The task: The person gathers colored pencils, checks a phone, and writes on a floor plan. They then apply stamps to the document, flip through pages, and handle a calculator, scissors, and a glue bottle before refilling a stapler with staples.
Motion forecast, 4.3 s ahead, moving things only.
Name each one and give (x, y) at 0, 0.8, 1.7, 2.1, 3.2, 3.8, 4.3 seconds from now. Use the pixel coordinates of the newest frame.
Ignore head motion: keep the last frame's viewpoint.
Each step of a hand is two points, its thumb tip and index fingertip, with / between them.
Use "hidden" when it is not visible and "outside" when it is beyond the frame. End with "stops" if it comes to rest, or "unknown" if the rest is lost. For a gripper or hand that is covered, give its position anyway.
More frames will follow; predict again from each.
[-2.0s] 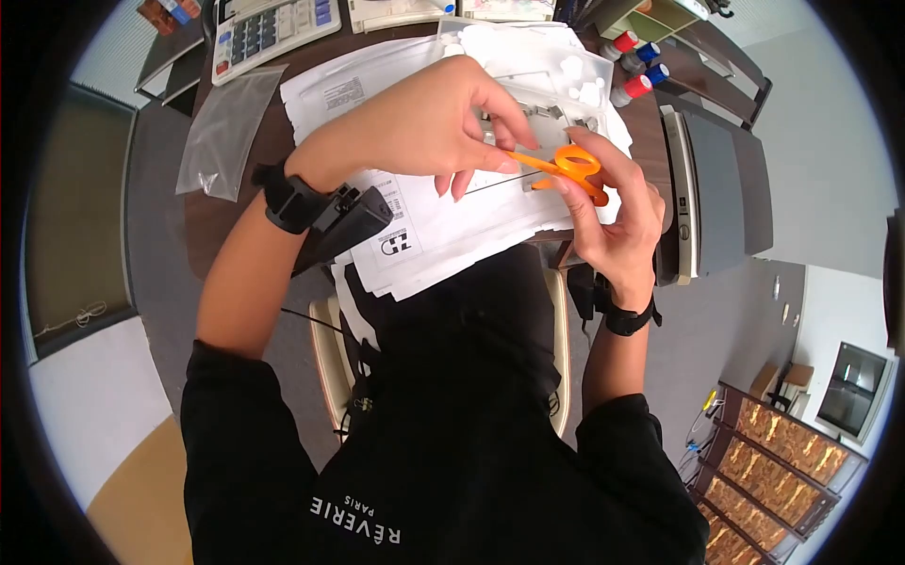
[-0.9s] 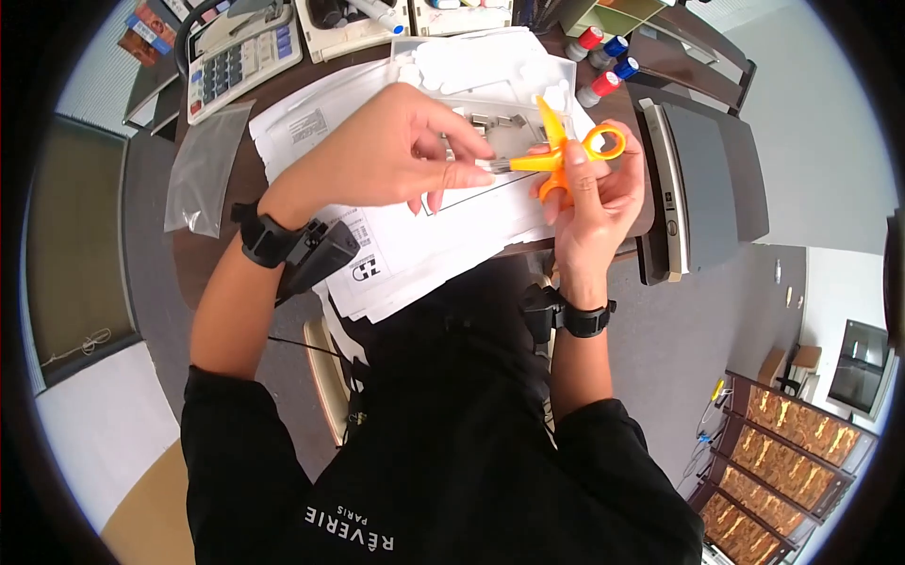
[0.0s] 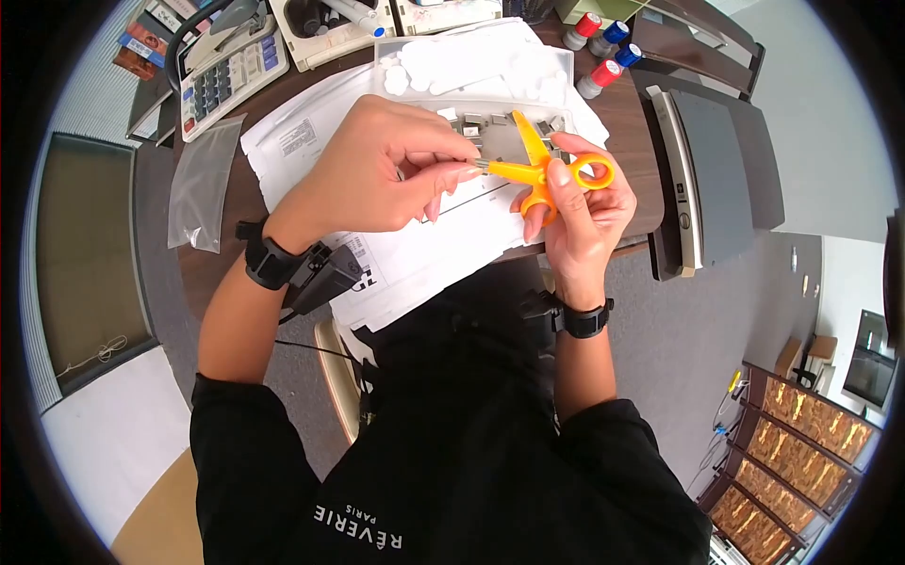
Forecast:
orange plastic scissors: (546, 174) (537, 179) (531, 185) (542, 178) (539, 186) (536, 184) (528, 186)
small metal clip: (481, 165) (468, 168) (458, 181) (470, 173) (457, 122) (470, 134) (470, 148)
left hand: (465, 173)/(474, 171) (465, 192)/(477, 183) (453, 205)/(459, 197) (466, 190)/(475, 188) (457, 133)/(489, 125) (461, 146)/(497, 142) (472, 149)/(489, 149)
right hand: (554, 167)/(551, 143) (548, 175)/(543, 162) (539, 177)/(539, 165) (557, 170)/(555, 157) (546, 172)/(540, 163) (546, 176)/(546, 166) (531, 182)/(531, 167)

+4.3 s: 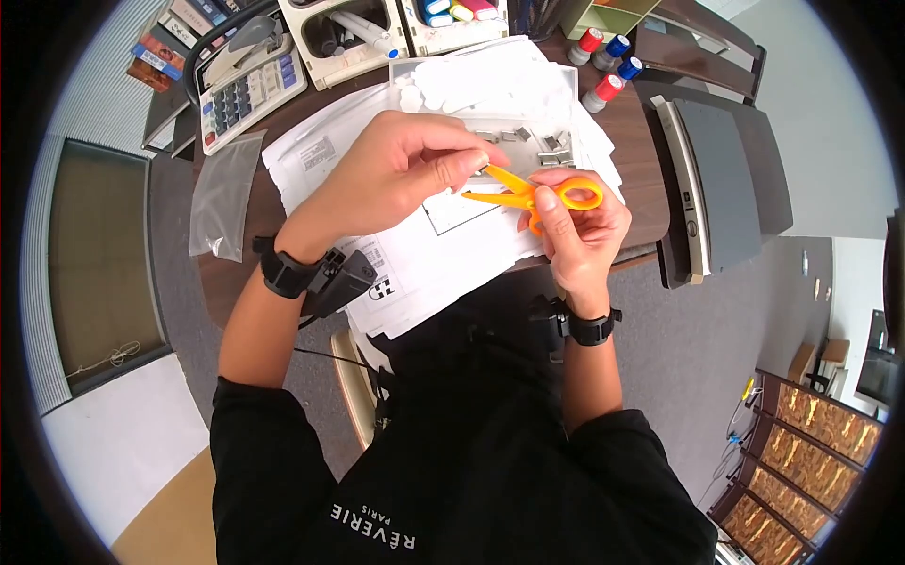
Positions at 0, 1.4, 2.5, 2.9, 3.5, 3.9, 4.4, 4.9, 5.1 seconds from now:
orange plastic scissors: (536, 199) (548, 192) (558, 186) (556, 188) (550, 190) (533, 200) (538, 198) (531, 199) (527, 201)
small metal clip: hidden hidden hidden (432, 147) (451, 142) (483, 170) (486, 170) (485, 174) (484, 177)
left hand: (483, 165)/(498, 165) (473, 179)/(491, 156) (421, 158)/(422, 145) (420, 157)/(419, 142) (435, 151)/(449, 135) (466, 171)/(487, 157) (468, 169)/(493, 160) (472, 174)/(488, 162) (468, 179)/(484, 166)
right hand: (538, 195)/(538, 181) (549, 186)/(561, 160) (563, 182)/(576, 174) (560, 185)/(571, 177) (556, 186)/(565, 177) (532, 200)/(538, 180) (534, 197)/(540, 180) (528, 200)/(533, 181) (523, 203)/(530, 183)

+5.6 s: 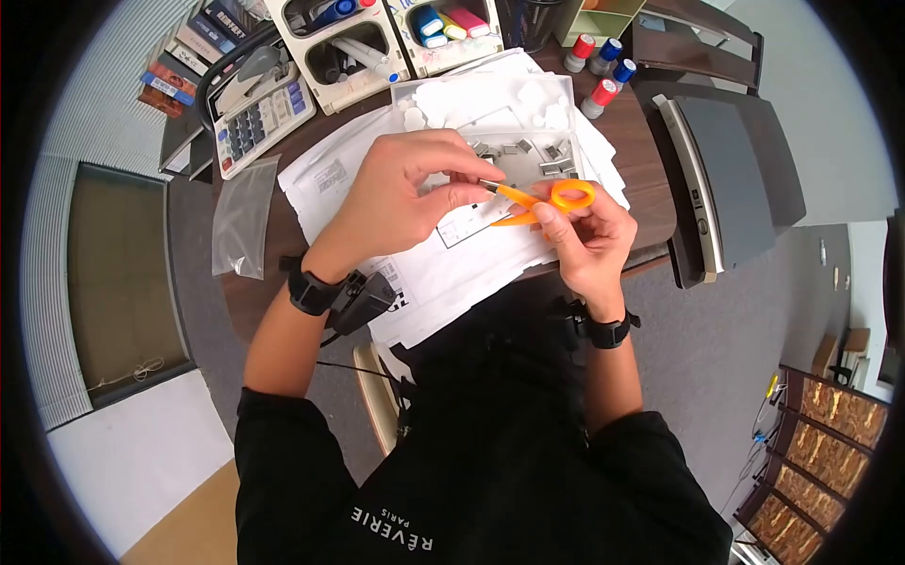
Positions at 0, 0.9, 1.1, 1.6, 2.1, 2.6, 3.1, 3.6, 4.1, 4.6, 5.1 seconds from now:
orange plastic scissors: (540, 208) (551, 216) (527, 212) (494, 207) (491, 212) (545, 215) (539, 192) (528, 206) stops
small metal clip: (488, 185) (496, 218) (496, 217) (481, 232) (480, 230) (495, 227) (476, 188) (478, 182) (482, 180) (483, 170) (485, 177)
left hand: (476, 194)/(493, 181) (488, 223)/(503, 211) (492, 223)/(501, 218) (451, 155)/(468, 145) (429, 127)/(448, 117) (441, 138)/(460, 130) (484, 215)/(505, 177) (476, 194)/(492, 173) (476, 193)/(489, 178) (473, 181)/(484, 164) (471, 181)/(482, 169)
right hand: (535, 209)/(539, 192) (532, 214)/(544, 184) (517, 220)/(517, 194) (493, 220)/(495, 200) (493, 221)/(492, 207) (528, 223)/(528, 200) (544, 177)/(550, 163) (524, 197)/(510, 187) (520, 200)/(510, 192) (522, 201)/(520, 183) (526, 203)/(521, 190)

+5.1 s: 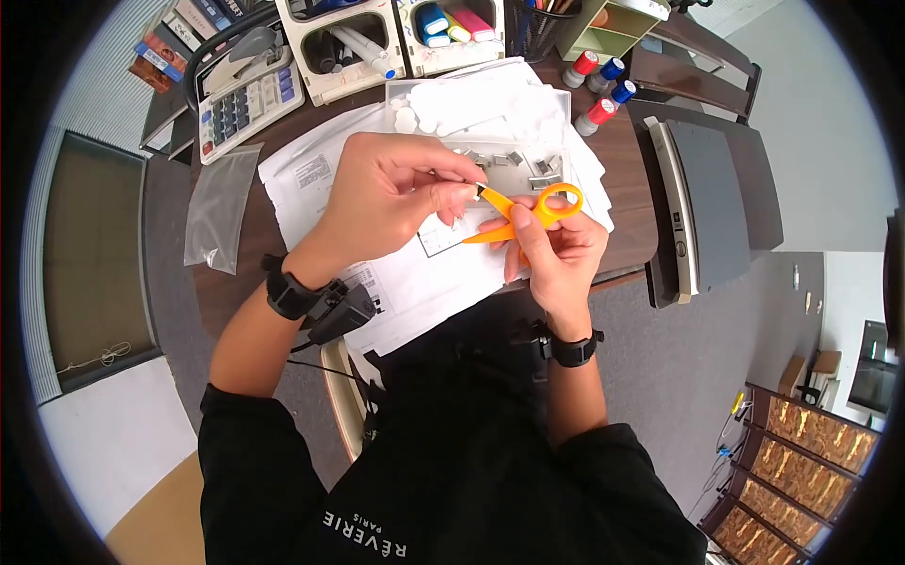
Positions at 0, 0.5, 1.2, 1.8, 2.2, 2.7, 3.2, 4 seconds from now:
orange plastic scissors: (523, 220) (519, 218) (537, 214) (535, 213) (536, 214) (543, 214) (533, 215) (525, 217)
small metal clip: (478, 189) (472, 189) (434, 133) hidden hidden hidden hidden hidden
small metal clip: hidden hidden hidden hidden hidden (440, 178) (466, 186) (467, 197)
left hand: (463, 192)/(475, 180) (458, 187)/(470, 175) (425, 144)/(435, 125) (402, 203)/(413, 191) (409, 196)/(409, 185) (421, 196)/(426, 175) (449, 187)/(469, 173) (452, 207)/(471, 185)
right hand: (515, 218)/(512, 204) (514, 215)/(506, 205) (562, 217)/(552, 188) (546, 215)/(547, 186) (547, 216)/(548, 189) (551, 217)/(551, 190) (521, 218)/(538, 196) (511, 222)/(524, 200)

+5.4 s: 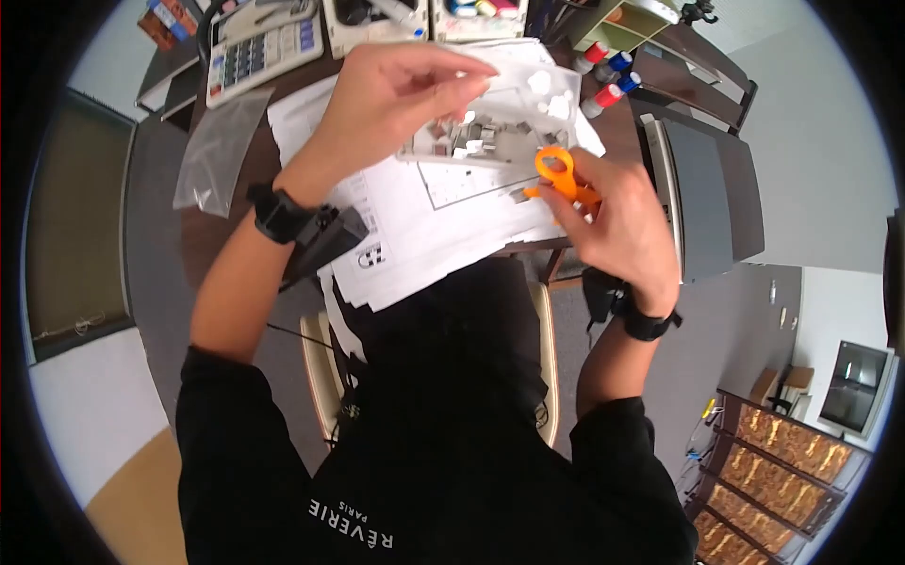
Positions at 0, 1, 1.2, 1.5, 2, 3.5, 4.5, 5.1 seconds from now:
orange plastic scissors: (564, 184) (537, 101) (532, 97) (522, 86) (509, 70) (544, 152) (573, 169) (562, 173)
small metal clip: (519, 196) (469, 100) hidden hidden hidden (486, 133) (502, 129) (492, 147)
small white stapler: (658, 8) (658, 8) (658, 8) (658, 8) (660, 0) outside hidden hidden
left hand: (471, 88)/(492, 77) (488, 127)/(485, 130) (478, 104)/(480, 126) (460, 85)/(466, 114) (450, 75)/(458, 101) (494, 148)/(493, 159) (485, 137)/(503, 115) (487, 154)/(500, 136)
right hand: (552, 192)/(562, 179) (522, 101)/(541, 83) (546, 87)/(547, 67) (695, 31)/(705, 10) (676, 20)/outside (549, 162)/(553, 119) (578, 164)/(563, 156) (553, 170)/(553, 154)

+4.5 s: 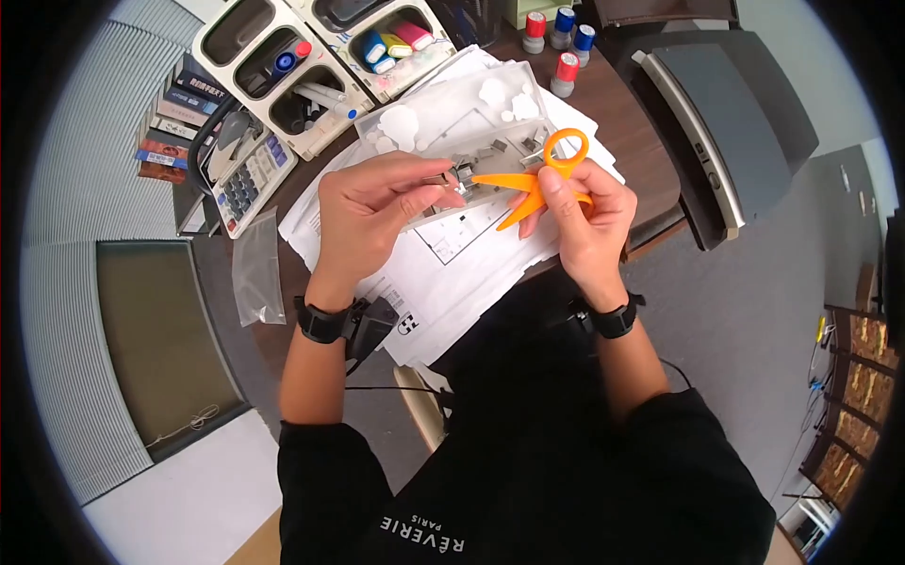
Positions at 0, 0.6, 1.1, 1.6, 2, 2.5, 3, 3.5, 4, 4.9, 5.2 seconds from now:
orange plastic scissors: (540, 184) (531, 192) (520, 199) (513, 203) (518, 199) (601, 178) (611, 154) (609, 155) (609, 148) stops
small metal clip: (452, 178) (454, 199) (462, 202) (456, 207) (458, 197) (549, 184) (564, 167) stops
left hand: (440, 195)/(447, 164) (451, 208)/(457, 183) (457, 214)/(470, 185) (456, 215)/(470, 191) (466, 219)/(468, 159) (375, 157)/(399, 133) (453, 208)/(454, 194) (457, 213)/(457, 205) stops
right hand: (540, 178)/(526, 173) (519, 196)/(514, 176) (510, 204)/(505, 192) (501, 206)/(497, 196) (508, 203)/(501, 189) (581, 183)/(593, 176) (594, 160)/(612, 153) (597, 165)/(608, 148) (599, 161)/(609, 145) (602, 163)/(612, 149) (597, 161)/(604, 148)

